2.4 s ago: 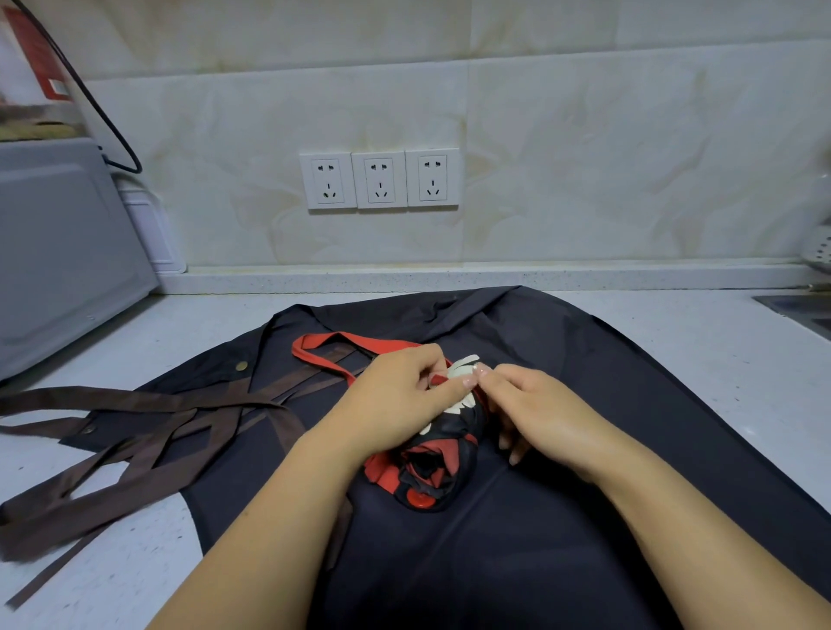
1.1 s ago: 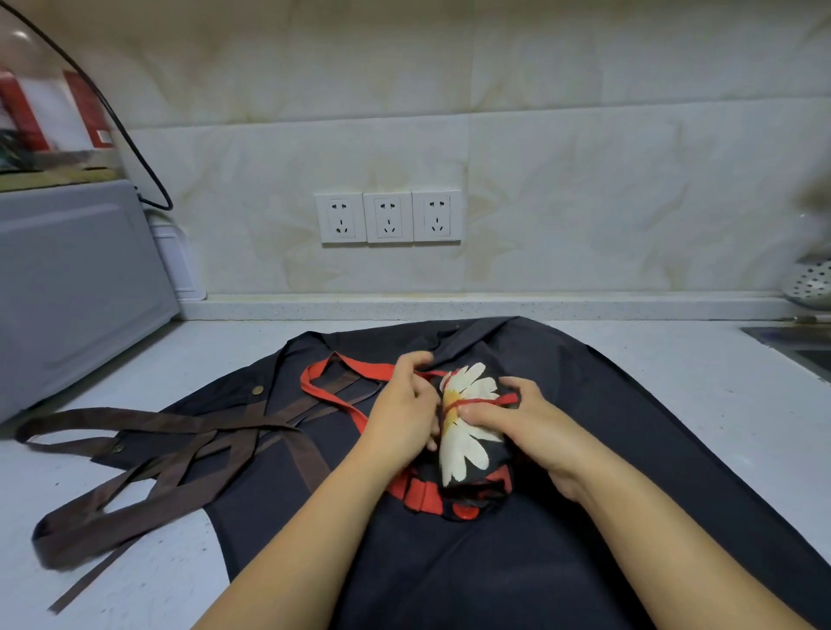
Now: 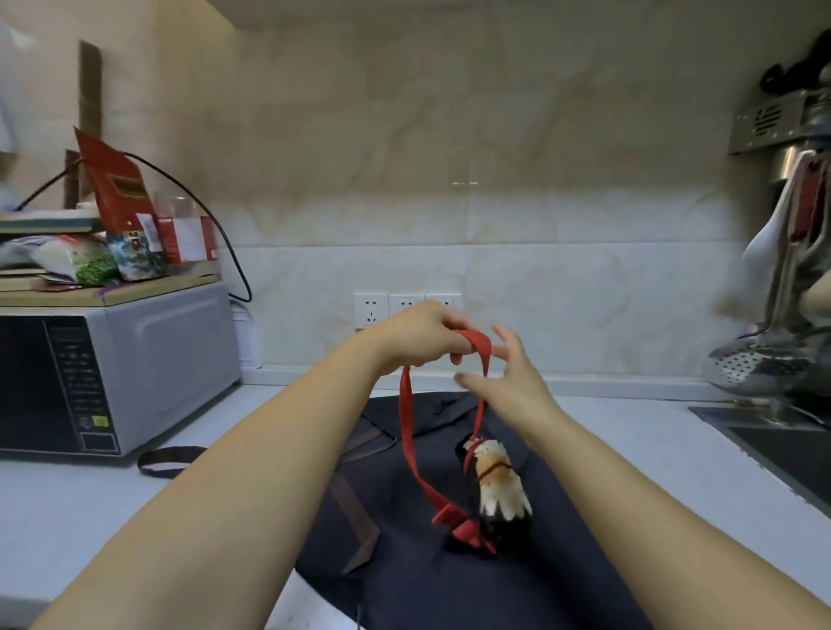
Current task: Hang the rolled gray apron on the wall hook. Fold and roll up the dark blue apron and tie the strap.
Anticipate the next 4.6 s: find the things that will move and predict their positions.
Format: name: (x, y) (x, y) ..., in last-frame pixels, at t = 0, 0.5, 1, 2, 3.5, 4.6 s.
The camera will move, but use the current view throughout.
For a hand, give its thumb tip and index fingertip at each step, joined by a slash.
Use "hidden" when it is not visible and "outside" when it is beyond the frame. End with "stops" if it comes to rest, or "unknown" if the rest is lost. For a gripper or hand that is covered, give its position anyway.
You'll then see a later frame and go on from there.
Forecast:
rolled daisy-print apron with red straps: (499, 491) (487, 475) (329, 307) outside hidden hidden
left hand: (472, 346)/(482, 353) (423, 290)/(424, 315) (328, 191)/(333, 199) outside unknown
right hand: (455, 375)/(480, 333) (451, 267)/(439, 262) (363, 181)/(347, 166) outside unknown

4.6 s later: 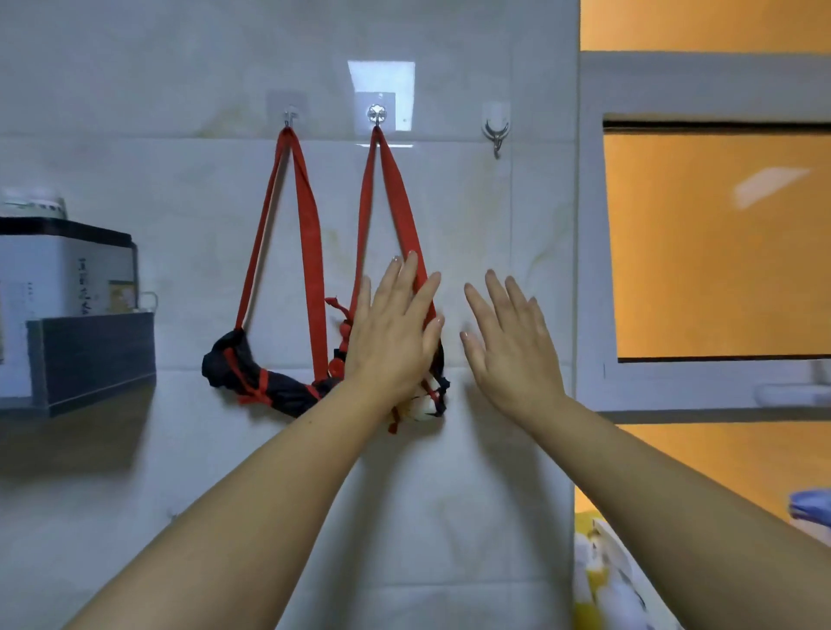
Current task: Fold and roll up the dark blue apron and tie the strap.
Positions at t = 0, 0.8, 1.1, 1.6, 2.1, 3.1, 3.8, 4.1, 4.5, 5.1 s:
left hand: (436, 315)/(431, 272) outside outside unknown
right hand: (471, 331)/(473, 291) outside outside unknown

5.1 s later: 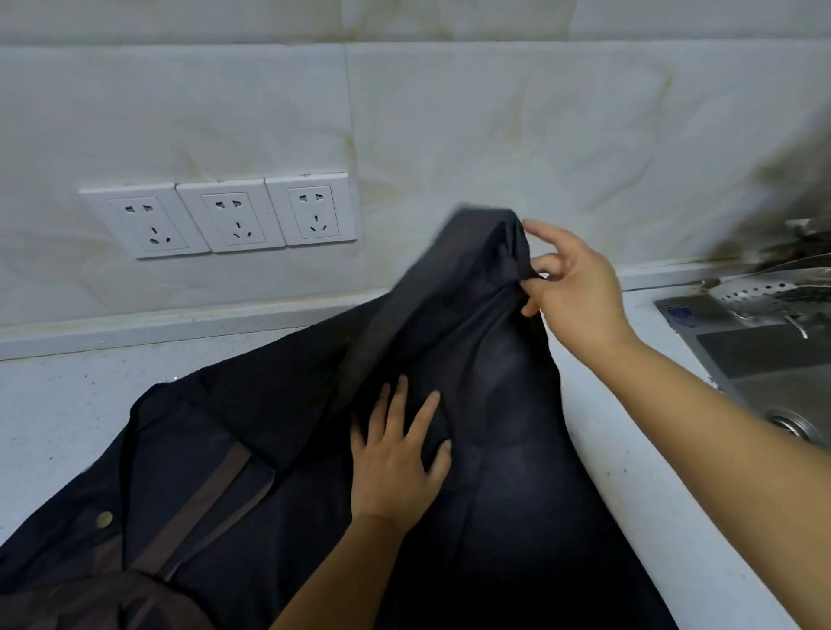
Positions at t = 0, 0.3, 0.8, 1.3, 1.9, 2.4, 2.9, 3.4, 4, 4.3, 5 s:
dark blue apron with brown straps: (435, 533) (439, 530) (433, 510) (447, 509) (462, 499) (453, 515) (443, 514) (332, 528) (340, 520) (358, 521) (386, 549)
left hand: (443, 443)/(427, 395) (427, 442)/(417, 423) (392, 383)/(390, 343) (446, 429)/(453, 406) (456, 444)/(438, 412) (449, 438)/(438, 415) (409, 420)/(406, 397) (218, 440)/(199, 414) (256, 381)/(238, 352) (346, 417)/(328, 380) (392, 483)/(394, 440)
right hand: (528, 303)/(513, 259) (572, 366)/(554, 346) (551, 369)/(536, 365) (588, 325)/(560, 358) (549, 312)/(554, 310) (641, 366)/(614, 348) (520, 379)/(535, 350) (367, 436)/(378, 392) (362, 435)/(372, 391) (361, 435)/(369, 388) (411, 421)/(398, 410)

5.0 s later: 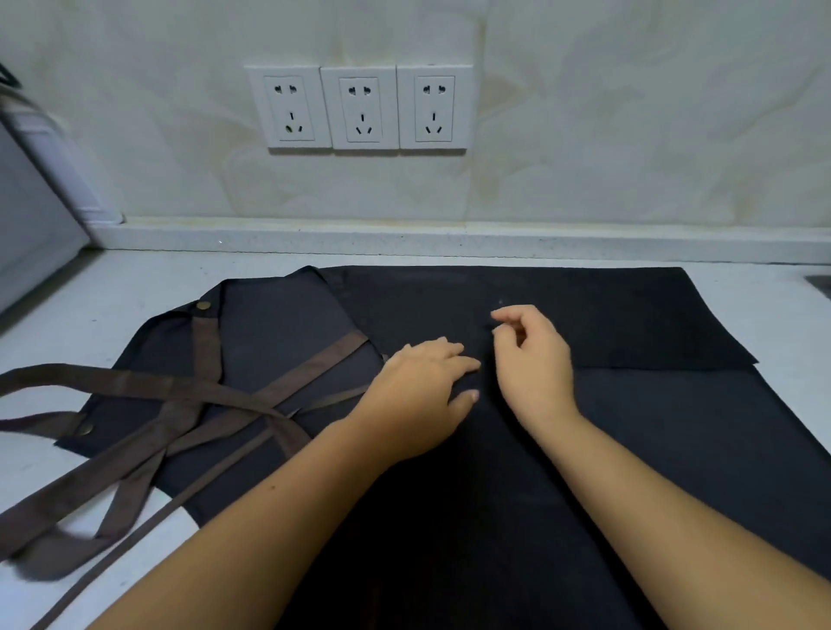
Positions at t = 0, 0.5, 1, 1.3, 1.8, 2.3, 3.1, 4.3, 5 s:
dark blue apron with brown straps: (461, 468) (543, 494) (513, 567) (469, 523) (446, 468) (475, 460) (394, 444) (420, 486) (404, 454)
left hand: (478, 389)/(482, 352) (436, 537)/(447, 510) outside (383, 593)/outside (357, 419)/(330, 410) (393, 409)/(372, 385) (572, 535)/(588, 536) outside/(696, 539) (517, 392)/(515, 378)
right hand: (506, 329)/(491, 317) (456, 604)/(473, 599) outside outside (579, 466)/(552, 436) (623, 446)/(640, 393) outside outside outside

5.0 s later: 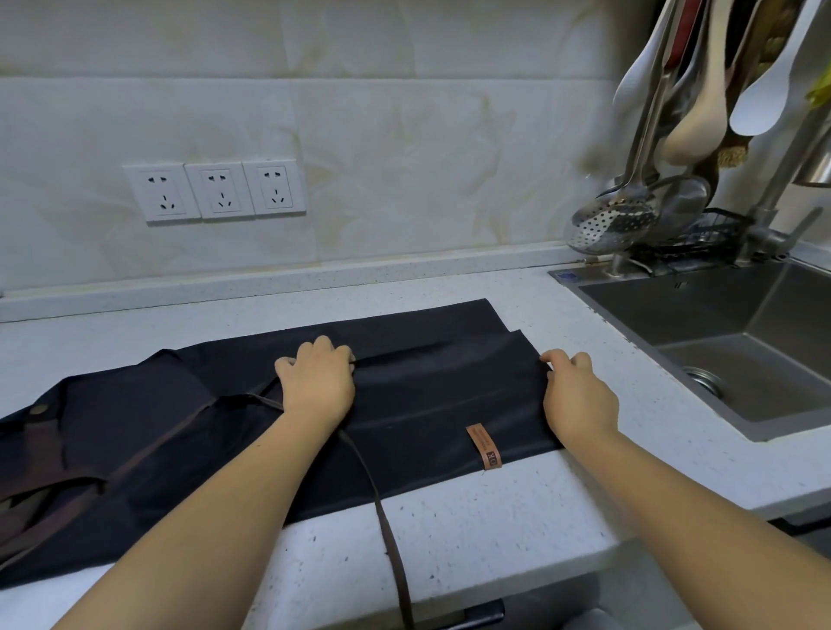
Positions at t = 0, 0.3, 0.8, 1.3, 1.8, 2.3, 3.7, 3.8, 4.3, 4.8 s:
dark blue apron with brown straps: (273, 422) (277, 422) (287, 430) (264, 444) (250, 441) (251, 447) (307, 415) (313, 417) (283, 433) (310, 419)
left hand: (344, 358)/(348, 354) (392, 373)/(390, 351) (372, 382)/(385, 366) (116, 472)/(124, 468) (141, 484)/(141, 462) (115, 431)/(116, 435) (91, 320)/(102, 320) (50, 334)/(62, 333) (138, 475)/(152, 483) (204, 447)/(232, 443)
right hand: (555, 375)/(548, 362) (482, 378)/(481, 353) (444, 383)/(448, 360) (248, 400)/(262, 417) (138, 280)/(148, 327) (213, 366)/(194, 348) (241, 386)/(229, 368) (240, 388)/(232, 362) (245, 405)/(209, 397) (235, 394)/(226, 367)

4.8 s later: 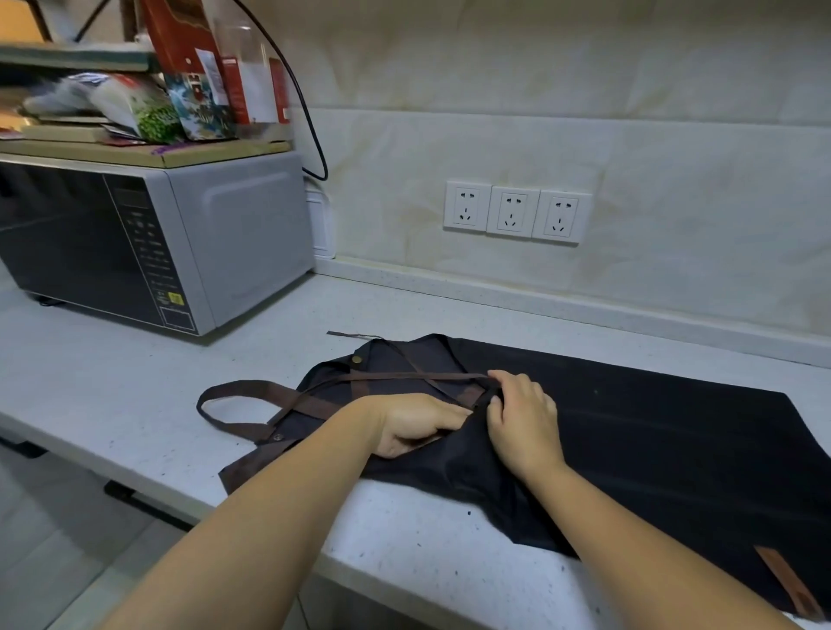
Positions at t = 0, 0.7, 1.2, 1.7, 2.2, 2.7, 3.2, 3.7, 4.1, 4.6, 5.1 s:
dark blue apron with brown straps: (565, 448) (564, 449) (564, 449) (557, 448) (573, 464) (535, 468) (528, 466) (521, 462) (546, 475) (553, 459) (543, 428)
left hand: (476, 431)/(490, 436) (477, 450)/(493, 445) (442, 417)/(426, 357) (390, 387)/(388, 384) (483, 485)/(483, 483) (390, 463)/(365, 451) (378, 423)/(360, 419) (498, 468)/(493, 425) (476, 564)/(528, 484) (483, 483)/(501, 488) (499, 404)/(503, 389)
right hand: (498, 394)/(492, 367) (496, 394)/(495, 370) (495, 392)/(497, 370) (496, 399)/(499, 376) (506, 412)/(505, 393) (498, 426)/(505, 401) (498, 442)/(506, 413) (514, 471)/(510, 434) (607, 603)/(544, 502) (675, 546)/(604, 526) (655, 479)/(660, 474)

